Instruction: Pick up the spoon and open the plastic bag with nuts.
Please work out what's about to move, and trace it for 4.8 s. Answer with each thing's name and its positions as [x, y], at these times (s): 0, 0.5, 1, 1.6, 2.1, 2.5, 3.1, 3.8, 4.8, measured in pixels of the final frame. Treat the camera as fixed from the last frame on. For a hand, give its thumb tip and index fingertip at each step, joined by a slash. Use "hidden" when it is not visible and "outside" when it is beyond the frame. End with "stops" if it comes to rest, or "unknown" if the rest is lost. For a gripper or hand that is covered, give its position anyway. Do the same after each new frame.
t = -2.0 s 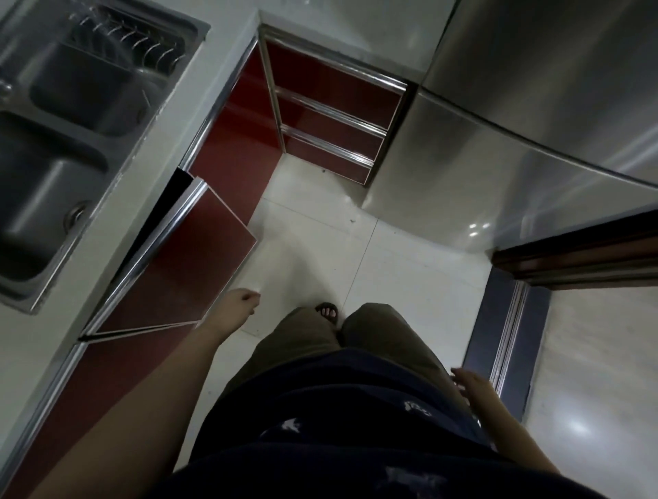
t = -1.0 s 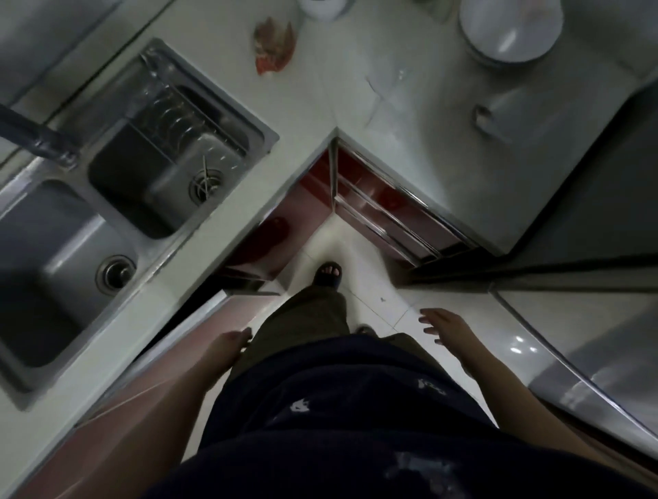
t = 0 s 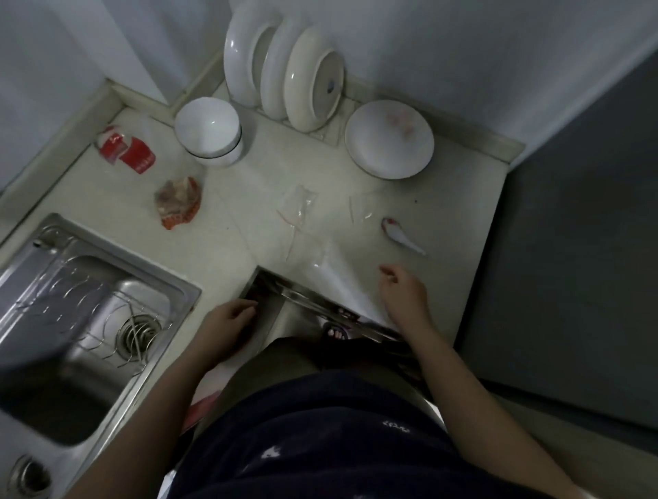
white ceramic spoon with red pattern: [400, 236] [397, 233] [415, 234] [349, 196] [311, 215] [316, 231] [340, 218] [350, 212] [338, 214]
small clear zip bag: [303, 250] [303, 250] [302, 234] [310, 229] [298, 229] [309, 240] [321, 241] [322, 241] [328, 241]
left hand: [251, 310]/[258, 305] [290, 255]/[283, 246] [300, 252]/[286, 244] [307, 228]/[304, 231] [293, 224]/[305, 231] [304, 230]/[314, 242] [317, 230]/[323, 243] [316, 229]/[318, 245] [316, 240]/[316, 256]
right hand: [384, 277]/[380, 267] [402, 231]/[415, 246] [404, 256]/[402, 251] [350, 204]/[345, 223] [295, 229]/[309, 236] [304, 235]/[336, 247] [320, 242]/[327, 244] [321, 238]/[329, 239] [343, 229]/[357, 236]

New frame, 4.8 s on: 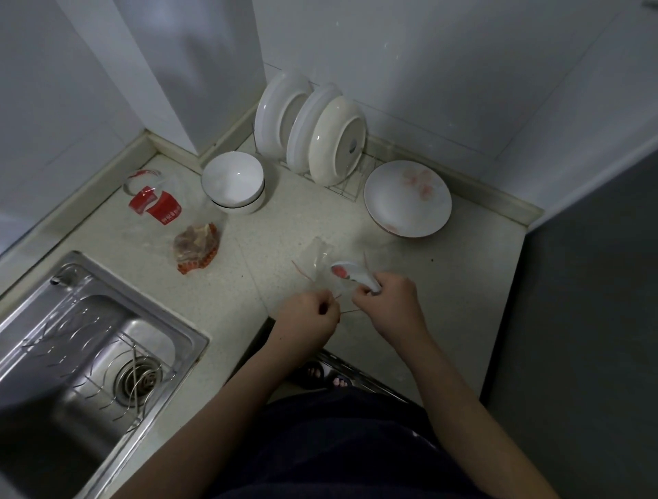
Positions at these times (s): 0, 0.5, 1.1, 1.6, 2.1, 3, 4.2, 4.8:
white ceramic spoon with red pattern: [356, 275] [344, 290] [339, 263] [249, 226] [162, 213] [289, 204] hidden hidden
clear nut bag with red label: [180, 228] [180, 228] [180, 228] [180, 228] [180, 231] [299, 243] [255, 259] [261, 252]
small clear zip bag: [345, 307] [342, 312] [321, 298] [219, 287] [164, 295] [248, 279] [219, 291] [220, 297]
left hand: [333, 303]/[332, 319] [333, 305]/[328, 315] [344, 319]/[325, 268] [238, 290]/[220, 266] [186, 295]/[160, 275] [266, 283]/[256, 265] [237, 294]/[222, 273] [239, 301]/[224, 285]
right hand: [361, 292]/[375, 303] [344, 307]/[364, 316] [323, 291]/[333, 292] [237, 245]/[246, 253] [184, 212]/[176, 209] [285, 220]/[284, 219] [262, 227]/[266, 231] [271, 234]/[274, 238]

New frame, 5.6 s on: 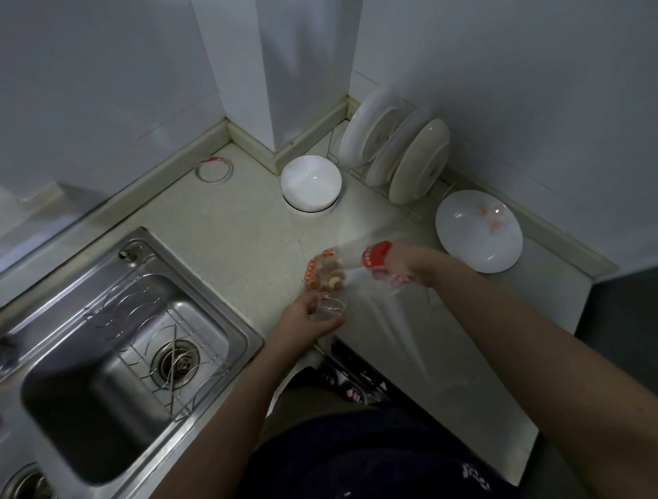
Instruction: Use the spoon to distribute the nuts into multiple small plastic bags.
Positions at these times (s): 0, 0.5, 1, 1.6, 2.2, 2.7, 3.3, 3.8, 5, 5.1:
white ceramic spoon with red pattern: [347, 266] [364, 247] [356, 242] [334, 271] [350, 229] [343, 252] [337, 271] [342, 277] [349, 253] [351, 250]
clear nut bag with red label: [355, 268] [345, 259] [332, 262] [332, 262] [332, 262] [324, 267] [328, 272] [342, 269] [334, 269] [334, 270]
small clear zip bag: [327, 307] [333, 301] [305, 291] [307, 287] [295, 286] [289, 289] [287, 294] [299, 309] [308, 313] [308, 313]
left hand: [342, 317]/[335, 297] [349, 311]/[340, 290] [324, 301]/[313, 276] [334, 295]/[319, 259] [315, 291]/[297, 267] [313, 288]/[294, 265] [310, 293]/[295, 275] [320, 312]/[308, 296] [327, 319]/[316, 298] [328, 319]/[316, 298]
right hand: [374, 267]/[377, 270] [383, 232]/[376, 244] [385, 232]/[378, 238] [355, 252]/[363, 277] [377, 208]/[380, 232] [339, 243]/[337, 252] [350, 248]/[343, 251] [359, 266]/[358, 260] [371, 237]/[380, 243] [371, 235]/[380, 242]

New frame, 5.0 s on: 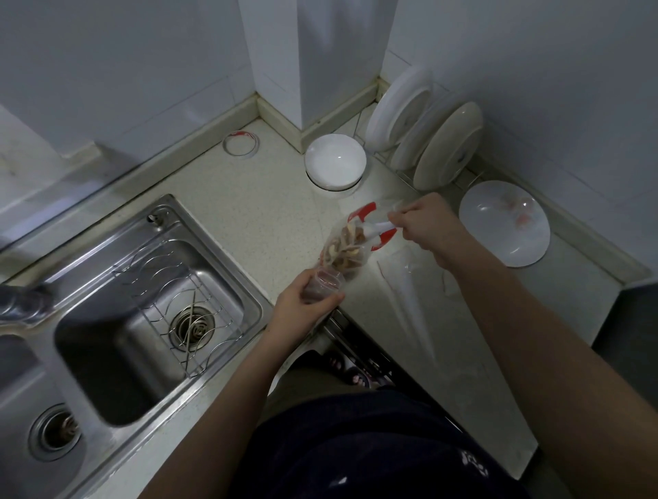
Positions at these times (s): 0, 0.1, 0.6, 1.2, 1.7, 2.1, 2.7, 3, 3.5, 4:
white ceramic spoon with red pattern: [368, 230] [371, 227] [373, 217] [375, 219] [357, 252] [349, 249] [355, 215] [353, 223] [349, 236] [346, 247]
clear nut bag with red label: [353, 242] [353, 242] [347, 239] [350, 234] [350, 234] [350, 234] [350, 234] [343, 242] stops
small clear zip bag: [323, 285] [323, 285] [319, 278] [319, 270] [326, 270] [328, 267] [322, 270] [316, 275] [308, 278] [305, 279]
left hand: [341, 293]/[332, 272] [342, 293]/[332, 272] [339, 283]/[329, 262] [339, 280]/[330, 255] [349, 278]/[339, 249] [348, 277]/[340, 249] [340, 277]/[331, 253] [335, 282]/[326, 258] [327, 286]/[315, 264] [325, 286]/[312, 263]
right hand: [392, 216]/[400, 223] [393, 214]/[400, 222] [404, 213]/[399, 217] [408, 212]/[406, 224] [386, 231]/[411, 254] [372, 229]/[374, 239] [372, 209]/[364, 206] [373, 219]/[374, 224] [358, 236]/[361, 239] [363, 224]/[365, 234]

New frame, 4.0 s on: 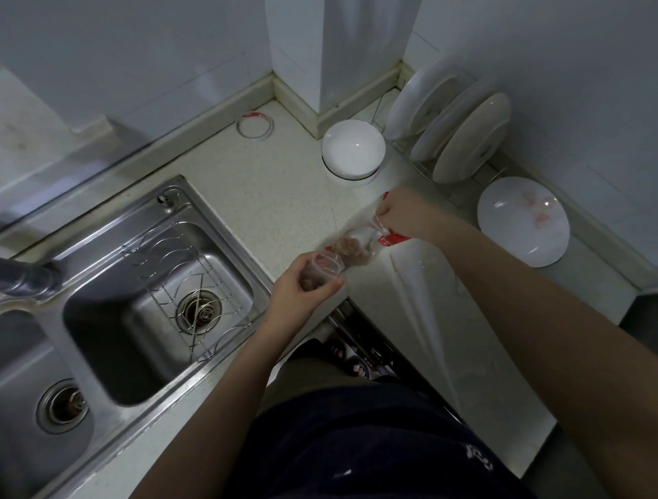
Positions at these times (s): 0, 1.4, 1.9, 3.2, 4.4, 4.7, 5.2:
white ceramic spoon with red pattern: [362, 239] [396, 215] [393, 228] [375, 220] [364, 245] [367, 253] [380, 246]
clear nut bag with red label: [362, 239] [365, 237] [365, 237] [365, 237] [363, 247] [369, 251] [384, 254]
small clear zip bag: [321, 271] [337, 270] [342, 267] [328, 278] [305, 286] [309, 280] [324, 276]
left hand: [341, 279]/[328, 254] [357, 281]/[346, 255] [362, 278]/[351, 251] [349, 288]/[339, 263] [326, 293]/[316, 268] [329, 290]/[318, 264] [344, 287]/[334, 261]
right hand: [381, 217]/[382, 227] [430, 209]/[431, 216] [432, 217]/[427, 227] [389, 218]/[386, 208] [385, 224]/[391, 229] [395, 244]/[397, 246] [420, 234]/[416, 236]

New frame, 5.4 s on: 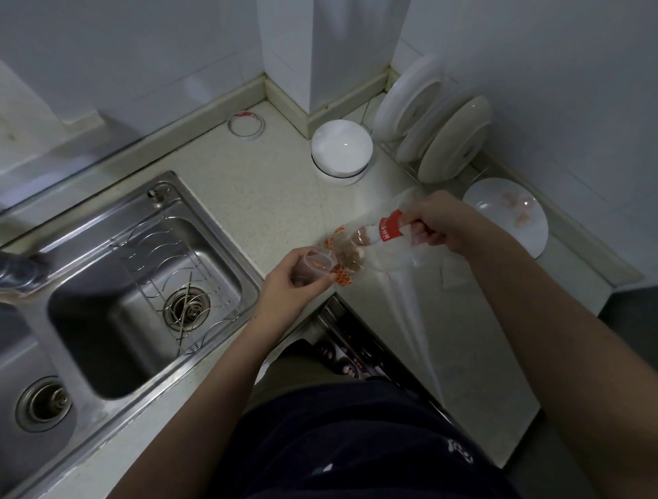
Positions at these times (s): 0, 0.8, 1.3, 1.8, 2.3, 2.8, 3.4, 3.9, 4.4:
white ceramic spoon with red pattern: [370, 235] [385, 218] [356, 245] [364, 215] [336, 241] [345, 241] [354, 241] [376, 228] [370, 221]
clear nut bag with red label: [368, 241] [354, 231] [354, 231] [354, 231] [338, 242] [334, 248] [363, 233] [376, 232] [367, 230]
small clear zip bag: [314, 265] [319, 265] [321, 260] [311, 264] [300, 268] [290, 266] [301, 257] [315, 257] [313, 261]
left hand: [333, 277]/[325, 253] [339, 275]/[330, 249] [344, 270]/[335, 243] [337, 275]/[322, 247] [321, 278]/[309, 252] [310, 275]/[298, 250] [320, 267]/[311, 243] [334, 268]/[327, 242] [332, 273]/[323, 248]
right hand: [401, 224]/[408, 226] [427, 218]/[419, 219] [395, 235]/[388, 249] [404, 207]/[400, 216] [358, 223]/[358, 227] [354, 232]/[354, 234] [379, 218]/[372, 210] [396, 210]/[397, 204] [393, 204]/[398, 207]

